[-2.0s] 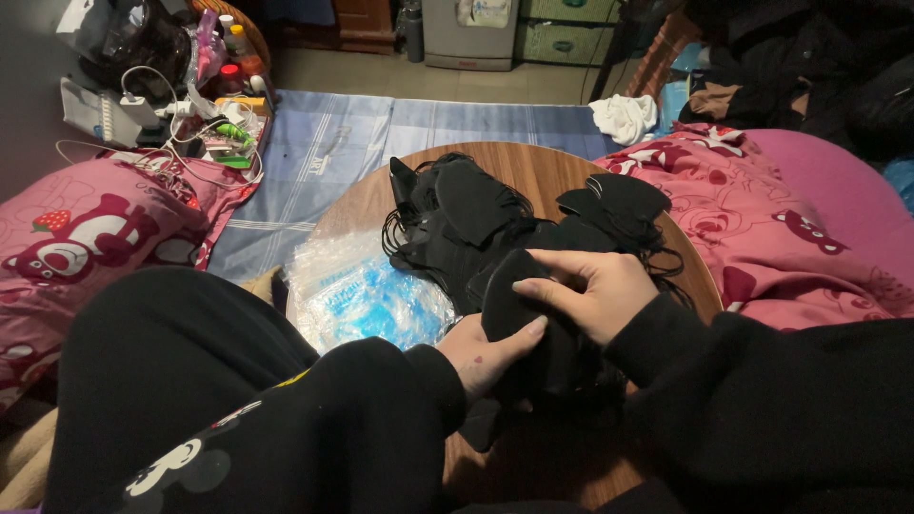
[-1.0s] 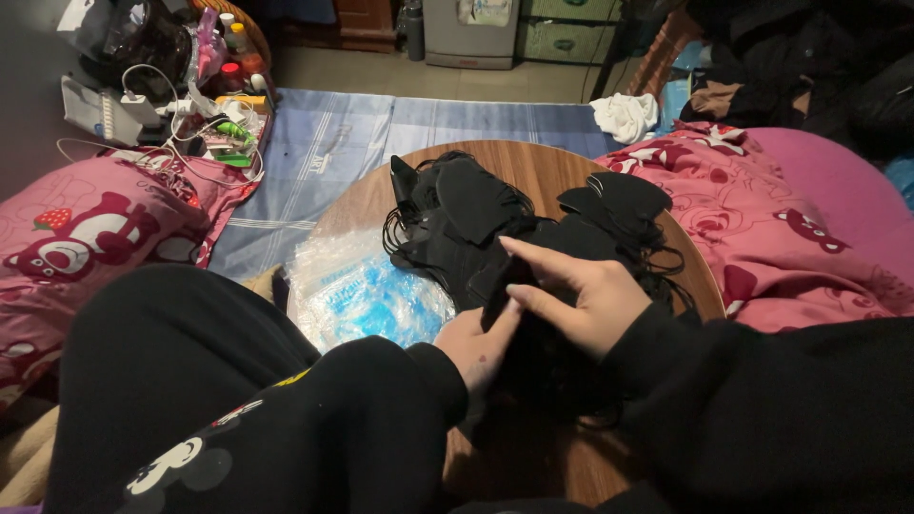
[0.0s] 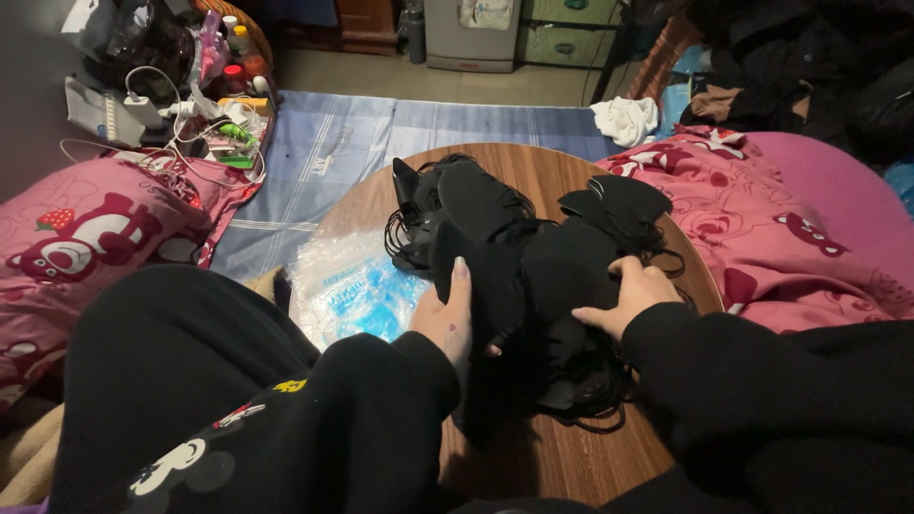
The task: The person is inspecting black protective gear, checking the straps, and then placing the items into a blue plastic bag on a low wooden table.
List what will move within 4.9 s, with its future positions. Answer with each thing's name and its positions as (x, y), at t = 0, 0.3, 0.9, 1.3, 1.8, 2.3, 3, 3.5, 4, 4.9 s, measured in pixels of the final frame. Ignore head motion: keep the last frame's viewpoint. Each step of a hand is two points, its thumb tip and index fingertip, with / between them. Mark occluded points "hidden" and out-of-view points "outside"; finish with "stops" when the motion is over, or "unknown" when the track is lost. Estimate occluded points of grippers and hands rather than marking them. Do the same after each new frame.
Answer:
stack of black face masks: (463, 283) (463, 285) (467, 287) (479, 288) (511, 298) (515, 305) (516, 312) (505, 294) (465, 282) (464, 280)
black folded face mask: (568, 268) (569, 271) (659, 198) (559, 284) (528, 301) (526, 308) hidden hidden hidden hidden
left hand: (459, 264)/(478, 288) (474, 258)/(482, 286) (465, 268)/(487, 296) (506, 262)/(504, 300) (548, 296)/(526, 313) (546, 306)/(529, 323) (536, 323)/(524, 345) (521, 281)/(516, 324) (476, 249)/(475, 288) (472, 254)/(477, 287)
right hand: (580, 313)/(616, 270) (592, 291)/(613, 274) (723, 179)/(683, 175) (577, 240)/(576, 222) (538, 269)/(535, 241) (536, 270)/(532, 248) (514, 291)/(505, 249) (533, 291)/(530, 255) (579, 305)/(607, 274) (606, 245)/(626, 235)

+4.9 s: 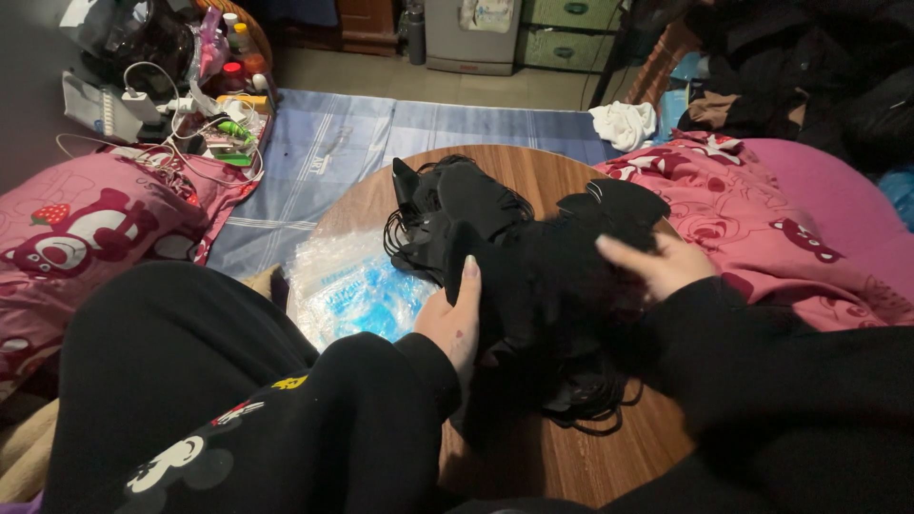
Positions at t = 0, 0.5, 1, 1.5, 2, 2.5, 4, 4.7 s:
stack of black face masks: (466, 280) (478, 287) (510, 296) (512, 301) (519, 306) (521, 307) (475, 286) (475, 288)
black folded face mask: (583, 257) (557, 275) (527, 301) (524, 307) hidden hidden hidden hidden
left hand: (475, 254)/(478, 287) (502, 263)/(493, 303) (544, 283)/(524, 313) (545, 298)/(526, 319) (526, 323)/(517, 326) (517, 335)/(511, 311) (494, 261)/(488, 291) (494, 264)/(492, 292)
right hand: (607, 247)/(627, 237) (577, 246)/(594, 230) (540, 277)/(536, 243) (540, 281)/(533, 250) (529, 269)/(526, 248) (510, 286)/(515, 270) (593, 296)/(621, 272) (610, 269)/(616, 253)

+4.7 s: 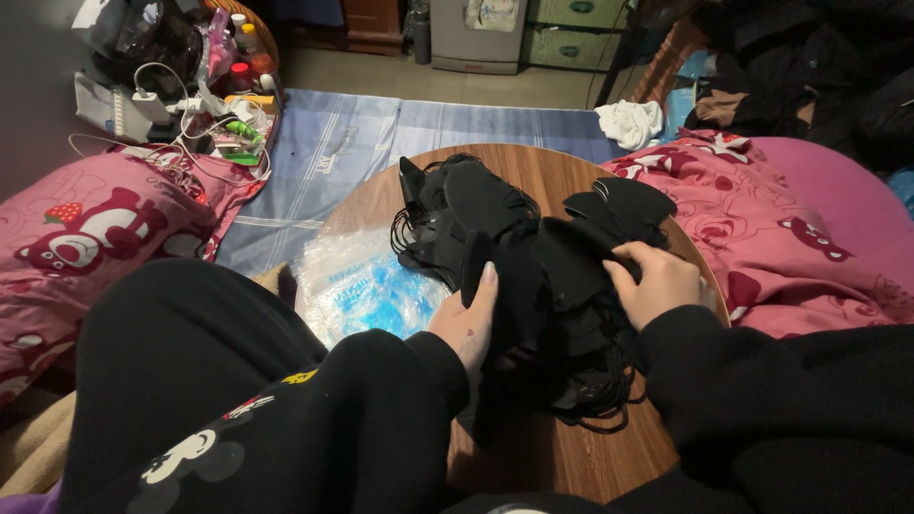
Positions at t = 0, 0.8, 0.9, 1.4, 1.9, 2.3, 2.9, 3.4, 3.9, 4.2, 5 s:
stack of black face masks: (478, 286) (496, 287) (499, 287) (490, 287) (508, 290) (515, 297) (514, 296) (512, 297) (516, 313) (509, 293) (471, 281)
black folded face mask: (577, 260) (619, 242) (585, 279) (559, 269) (534, 291) (532, 300) (527, 301) hidden hidden hidden hidden
left hand: (498, 261)/(496, 290) (512, 274)/(507, 305) (530, 275)/(516, 311) (519, 284)/(523, 308) (562, 287)/(535, 309) (559, 288)/(530, 308) (550, 293)/(529, 313) (549, 296)/(532, 321) (543, 329)/(527, 345) (530, 298)/(513, 329) (494, 253)/(478, 300)
right hand: (614, 268)/(620, 252) (651, 210)/(663, 191) (600, 239)/(618, 207) (587, 248)/(596, 219) (553, 264)/(551, 239) (547, 277)/(541, 251) (548, 283)/(542, 256) (545, 277)/(541, 248) (511, 297)/(500, 265) (524, 296)/(520, 245) (585, 303)/(621, 277)

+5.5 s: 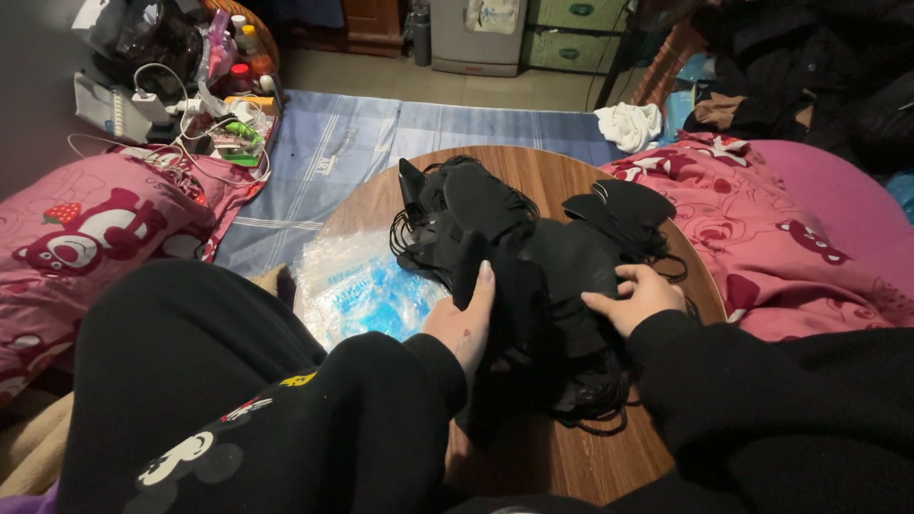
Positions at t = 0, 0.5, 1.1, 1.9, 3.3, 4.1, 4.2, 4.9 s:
stack of black face masks: (476, 286) (476, 285) (476, 286) (480, 287) (498, 291) (511, 296) (514, 301) (514, 311)
black folded face mask: (577, 263) (583, 258) (574, 261) (567, 257) (532, 290) (522, 298) hidden hidden
left hand: (497, 261)/(488, 309) (498, 267)/(488, 311) (497, 265)/(491, 311) (510, 264)/(502, 312) (546, 265)/(521, 304) (550, 301)/(527, 322) (547, 314)/(525, 329) (537, 329)/(522, 343)
right hand: (588, 300)/(619, 278) (617, 263)/(632, 244) (616, 276)/(631, 265) (606, 274)/(616, 259) (542, 257)/(543, 237) (535, 266)/(530, 231) (527, 277)/(521, 234) (511, 299)/(497, 268)

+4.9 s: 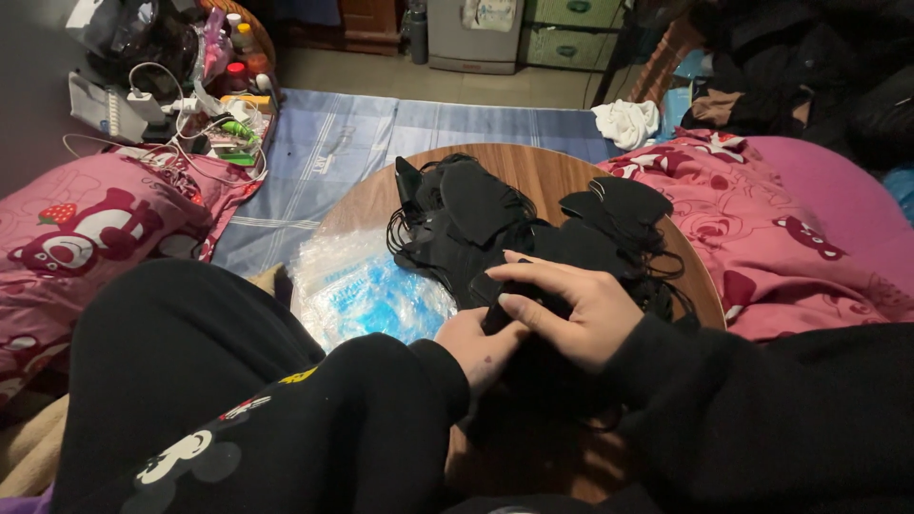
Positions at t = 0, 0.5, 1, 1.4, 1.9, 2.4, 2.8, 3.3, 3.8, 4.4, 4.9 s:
stack of black face masks: (511, 311) (481, 284) (484, 291) (489, 294) (488, 295) (490, 294) (484, 293) (485, 291) (511, 301) (512, 305) (508, 312)
black folded face mask: hidden (573, 246) (577, 260) (574, 257) (575, 258) (562, 260) (613, 204) (532, 295) (525, 304) hidden hidden
left hand: (534, 329)/(520, 343) (493, 262)/(483, 309) (516, 271)/(493, 313) (520, 280)/(500, 318) (516, 286)/(500, 321) (517, 284)/(501, 321) (518, 278)/(499, 315) (501, 264)/(514, 300) (547, 293)/(522, 309) (547, 323)/(525, 335) (516, 348)/(516, 343)
right hand: (507, 299)/(494, 268) (547, 299)/(546, 264) (583, 270)/(610, 252) (579, 284)/(613, 259) (593, 287)/(627, 257) (586, 281)/(601, 250) (639, 193)/(644, 194) (536, 268)/(533, 235) (528, 276)/(523, 245) (515, 280)/(515, 251) (506, 295)/(492, 270)

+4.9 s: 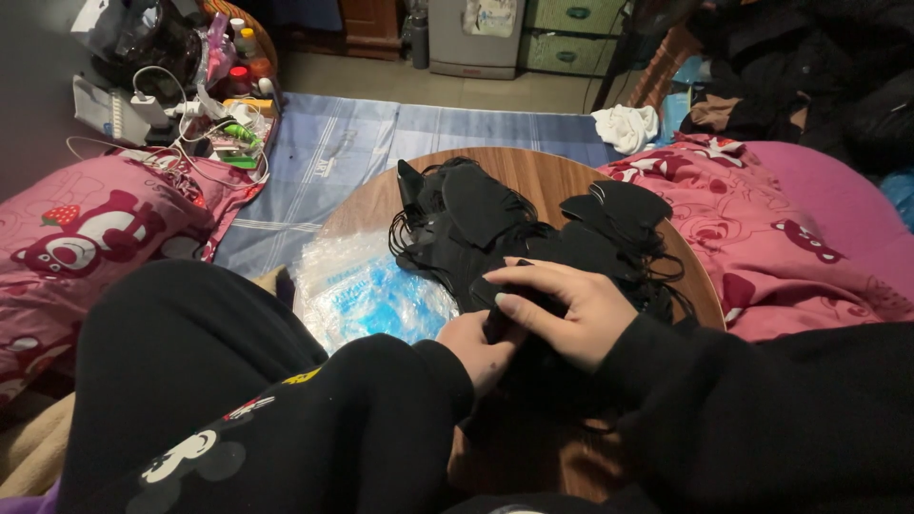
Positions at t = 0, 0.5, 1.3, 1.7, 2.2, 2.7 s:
left hand: (516, 350)/(516, 345) (527, 317)/(519, 342) (511, 343)/(506, 334) (521, 333)/(507, 334) (515, 335)/(506, 333) (509, 334)/(508, 335)
right hand: (506, 297)/(492, 272) (521, 294)/(518, 236) (499, 293)/(508, 268) (500, 295)/(504, 264) (500, 295)/(504, 264) (512, 299)/(504, 272)

